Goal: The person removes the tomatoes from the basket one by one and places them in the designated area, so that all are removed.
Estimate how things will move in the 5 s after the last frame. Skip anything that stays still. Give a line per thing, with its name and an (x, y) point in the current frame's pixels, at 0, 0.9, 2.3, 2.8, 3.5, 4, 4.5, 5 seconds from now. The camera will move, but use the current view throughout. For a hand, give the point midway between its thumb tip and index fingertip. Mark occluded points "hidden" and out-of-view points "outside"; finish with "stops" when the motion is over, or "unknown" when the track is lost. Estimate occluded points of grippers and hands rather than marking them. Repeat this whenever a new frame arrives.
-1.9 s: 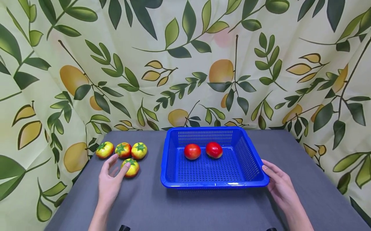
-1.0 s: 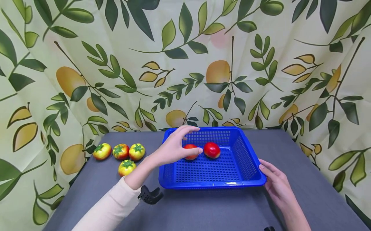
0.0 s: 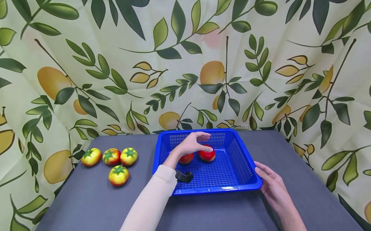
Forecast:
left hand: (214, 143) (212, 151) (214, 160) (215, 156) (215, 155) (215, 153) (216, 151) (215, 150)

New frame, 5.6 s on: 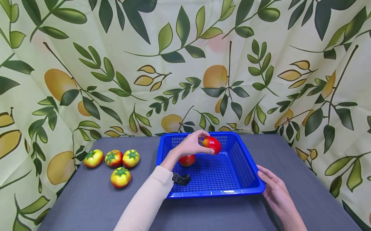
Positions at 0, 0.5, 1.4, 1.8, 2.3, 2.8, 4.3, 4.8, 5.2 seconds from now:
red and yellow tomato: (212, 146) (205, 141) (197, 139) (184, 139) (157, 146) (128, 160) (100, 179) (103, 178) (104, 177)
left hand: (214, 145) (209, 141) (201, 136) (186, 136) (156, 143) (125, 159) (98, 177) (97, 176) (101, 176)

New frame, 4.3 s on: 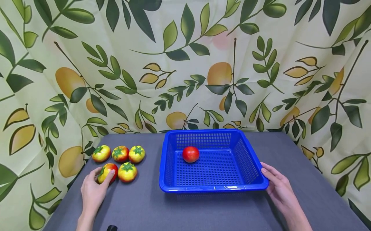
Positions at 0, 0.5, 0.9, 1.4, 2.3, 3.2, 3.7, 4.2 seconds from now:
left hand: (105, 171) (104, 171) (108, 170) (109, 171) (108, 171) (108, 168) (111, 168) (155, 165)

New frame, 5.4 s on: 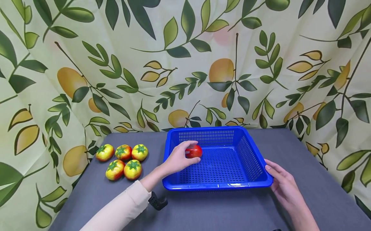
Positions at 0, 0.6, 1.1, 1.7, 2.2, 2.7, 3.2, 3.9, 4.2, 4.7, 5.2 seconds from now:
red and yellow tomato: (194, 152) (194, 152) (198, 155) (201, 159) (201, 162) (203, 164) (204, 165) (207, 168) stops
left hand: (201, 151) (201, 149) (202, 150) (203, 153) (204, 156) (206, 162) (208, 166) (210, 167) (209, 168) (209, 168) (210, 166)

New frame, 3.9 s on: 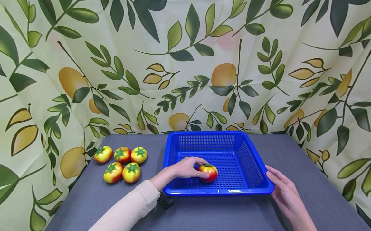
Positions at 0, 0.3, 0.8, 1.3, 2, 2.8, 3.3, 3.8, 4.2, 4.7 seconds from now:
red and yellow tomato: (208, 173) (207, 173) (208, 174) (209, 171) (200, 164) (173, 156) (158, 159) (129, 161) (107, 163) (86, 167)
left hand: (211, 172) (210, 173) (209, 173) (211, 170) (201, 164) (171, 157) (155, 161) (125, 165) (103, 167) (83, 170)

